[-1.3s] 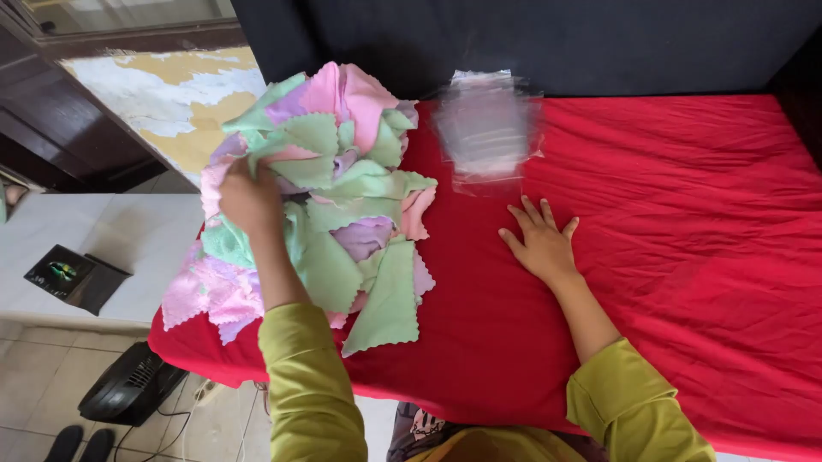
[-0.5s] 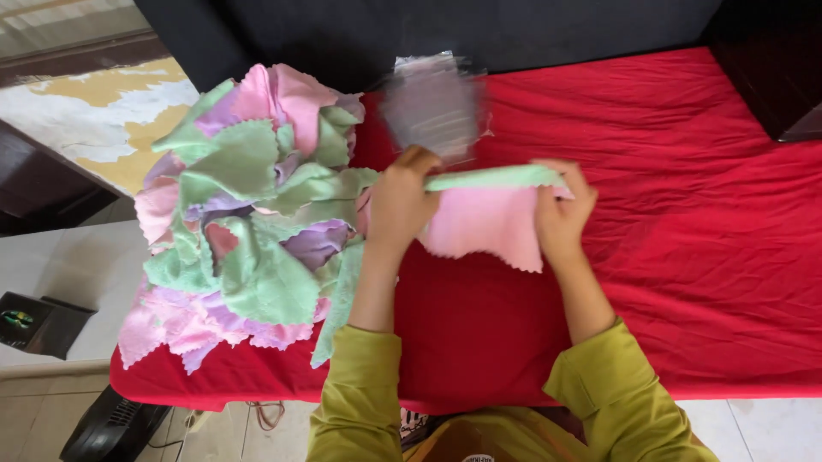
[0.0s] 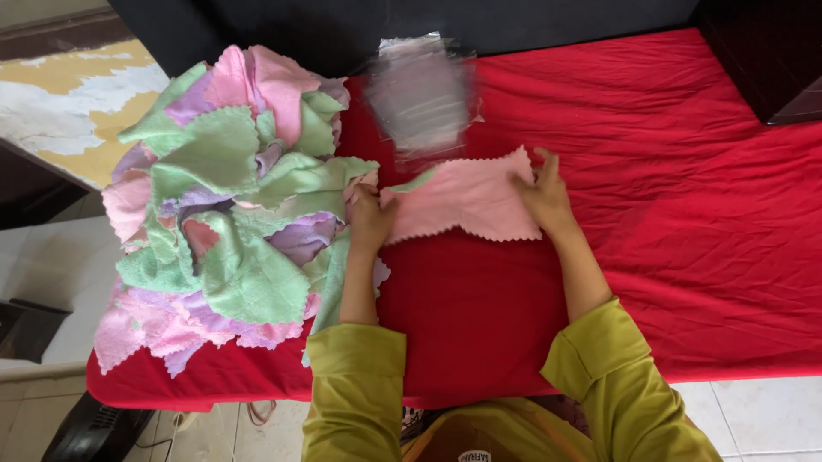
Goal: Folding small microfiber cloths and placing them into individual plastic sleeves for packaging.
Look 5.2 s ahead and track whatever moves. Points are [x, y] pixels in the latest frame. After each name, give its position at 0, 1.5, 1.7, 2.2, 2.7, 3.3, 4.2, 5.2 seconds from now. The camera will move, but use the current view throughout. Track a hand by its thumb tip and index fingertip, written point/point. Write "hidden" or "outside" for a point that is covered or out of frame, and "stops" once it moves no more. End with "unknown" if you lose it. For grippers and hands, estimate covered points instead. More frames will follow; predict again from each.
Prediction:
green and pink microfiber cloth: [462, 199] [444, 210] [464, 207] [466, 208] [467, 207] [440, 204] [438, 203] [439, 195]
left hand: [396, 201]/[375, 194] [390, 210]/[376, 175] [429, 184]/[392, 150] [435, 201]/[434, 181] [458, 211]/[453, 184] [409, 173]/[431, 168] [422, 220]/[430, 210] [433, 189]/[426, 184]
right hand: [512, 175]/[535, 151] [423, 217]/[446, 184] [451, 180]/[456, 169] [437, 211]/[439, 179] [504, 235]/[523, 223] [430, 241]/[430, 238] [467, 222]/[442, 211] [454, 184]/[456, 172]

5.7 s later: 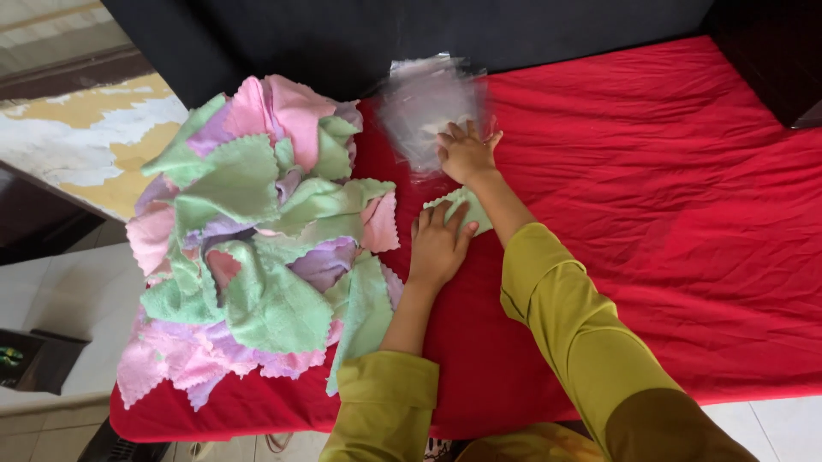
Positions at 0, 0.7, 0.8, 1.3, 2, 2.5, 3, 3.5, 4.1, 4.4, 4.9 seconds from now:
green and pink microfiber cloth: [459, 213] [460, 214] [460, 214] [460, 214] [460, 214] [460, 214] [460, 214] [480, 200] [488, 204] [480, 212] [476, 225]
clear plastic sleeve: [434, 122] [447, 171] [447, 172] [431, 164] [414, 197] [442, 169] [398, 181] [381, 180] [399, 167] [409, 172] [425, 170]
left hand: [475, 225]/[466, 207] [447, 205]/[400, 163] [448, 211]/[443, 204] [418, 197]/[408, 179] [396, 189]/[395, 197] [433, 194]/[426, 180] [402, 187]/[396, 177] [396, 191]/[391, 173] [422, 194]/[428, 177] [452, 204]/[442, 187] [459, 212]/[455, 186]
right hand: [442, 148]/[439, 138] [480, 203]/[478, 182] [486, 206]/[487, 177] [478, 200]/[474, 194] [480, 201]/[504, 203] [486, 188]/[480, 181] [478, 205]/[509, 182] [490, 185]/[497, 176] [493, 183]/[503, 165] [489, 183]/[493, 173] [473, 212]/[476, 205]

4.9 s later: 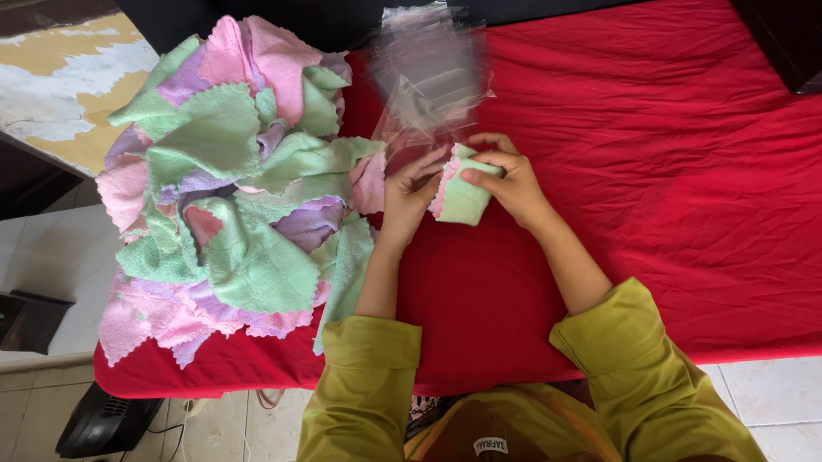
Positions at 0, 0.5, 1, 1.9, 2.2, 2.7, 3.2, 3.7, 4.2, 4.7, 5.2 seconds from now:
green and pink microfiber cloth: [464, 186] [477, 178] [480, 166] [485, 173] [477, 166] [487, 166] [475, 177] [460, 163] [455, 165] [469, 159] [442, 171]
clear plastic sleeve: [414, 128] [414, 129] [386, 126] [414, 138] [415, 144] [421, 144] [426, 147] [408, 113] [397, 123] [420, 127] [406, 134]
left hand: [447, 175]/[444, 146] [461, 186]/[440, 143] [420, 158]/[407, 135] [440, 174]/[432, 144] [428, 159]/[424, 128] [448, 171]/[429, 130] [454, 181]/[439, 134] [434, 164]/[422, 130] [432, 163]/[419, 134] [459, 176]/[444, 148] [434, 179]/[431, 149]
right hand: [462, 174]/[466, 167] [466, 159]/[501, 127] [463, 161]/[480, 144] [462, 157]/[486, 145] [444, 190]/[494, 112] [465, 152]/[486, 132] [473, 153]/[462, 150] [482, 156]/[456, 151] [477, 152]/[450, 149] [454, 173]/[468, 148] [484, 154]/[437, 157]

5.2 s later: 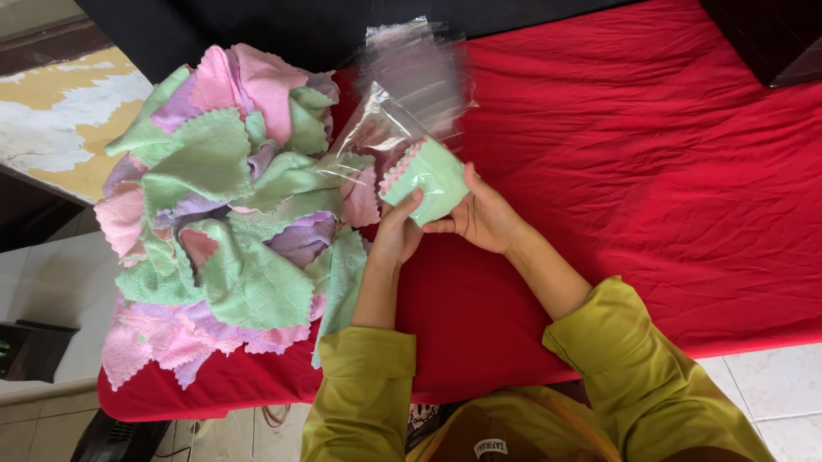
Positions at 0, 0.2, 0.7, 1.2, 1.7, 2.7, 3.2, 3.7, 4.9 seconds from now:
green and pink microfiber cloth: [425, 181] [402, 174] [415, 174] [382, 162] [592, 54] [657, 44] stops
clear plastic sleeve: [388, 148] [375, 151] [392, 160] [399, 162] [596, 62] [658, 57] stops
green and pink microfiber cloth: [203, 159] [203, 159] [203, 159] [203, 159] [203, 159] [203, 159] [203, 159] [203, 159] [353, 130]
left hand: [421, 189]/[417, 160] [393, 178]/[397, 158] [405, 178]/[405, 159] [371, 168]/[379, 152] [417, 176]/[434, 160] [431, 177]/[452, 168] [425, 176]/[447, 168] [442, 189]/[461, 177] [431, 189]/[401, 154]
right hand: [467, 162]/[422, 168] [445, 187]/[426, 171] [445, 188]/[429, 173] [467, 159]/[457, 158] [607, 68]/[615, 60] unknown

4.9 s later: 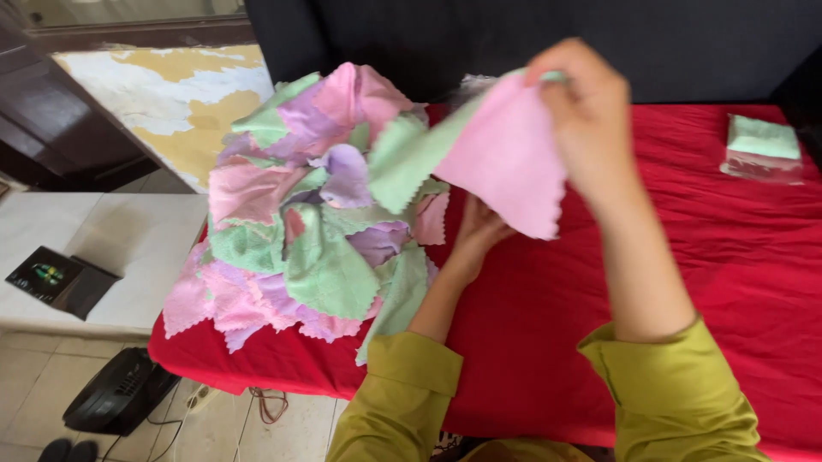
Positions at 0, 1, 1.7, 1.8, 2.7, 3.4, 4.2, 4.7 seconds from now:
green and pink microfiber cloth: [475, 151] [527, 229] [516, 241] [515, 243] [541, 235] [541, 236] [516, 231] [513, 232]
left hand: [508, 222]/[483, 184] [454, 208]/[435, 190] [456, 240]/[454, 199] [456, 246]/[454, 203] [515, 232]/[502, 185] [517, 237]/[508, 213] [487, 202]/[502, 195] [490, 205]/[497, 204]
right hand: [552, 96]/[530, 87] [596, 250]/[605, 247] [584, 234]/[590, 212] [581, 243]/[586, 218] [539, 217]/[549, 199] [520, 239]/[520, 205] [504, 253]/[501, 249] [498, 269]/[494, 267]

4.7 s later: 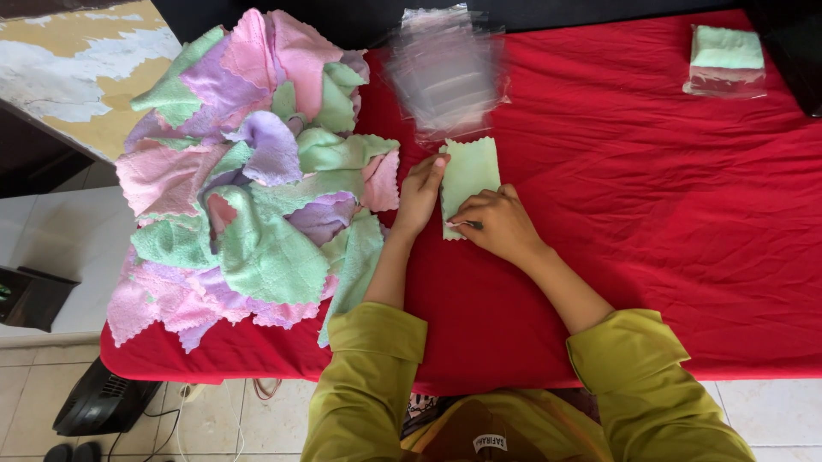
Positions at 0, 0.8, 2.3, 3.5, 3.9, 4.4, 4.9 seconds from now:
green and pink microfiber cloth: [470, 186] [467, 169] [500, 193] [508, 191] stops
clear plastic sleeve: hidden hidden [442, 80] [475, 74] [483, 151] [466, 123] [417, 134]
left hand: [443, 160]/[452, 157] [438, 178]/[440, 176] [482, 198]/[485, 187] [465, 167]/[437, 125] [475, 181]/[470, 167] [446, 159]/[423, 143] [417, 151]/[423, 145]
right hand: [459, 226]/[455, 225] [483, 197]/[481, 173] [439, 115]/[445, 94] [522, 70]/[527, 54] [526, 125]/[528, 95] [489, 154]/[491, 120] [451, 181]/[453, 169]

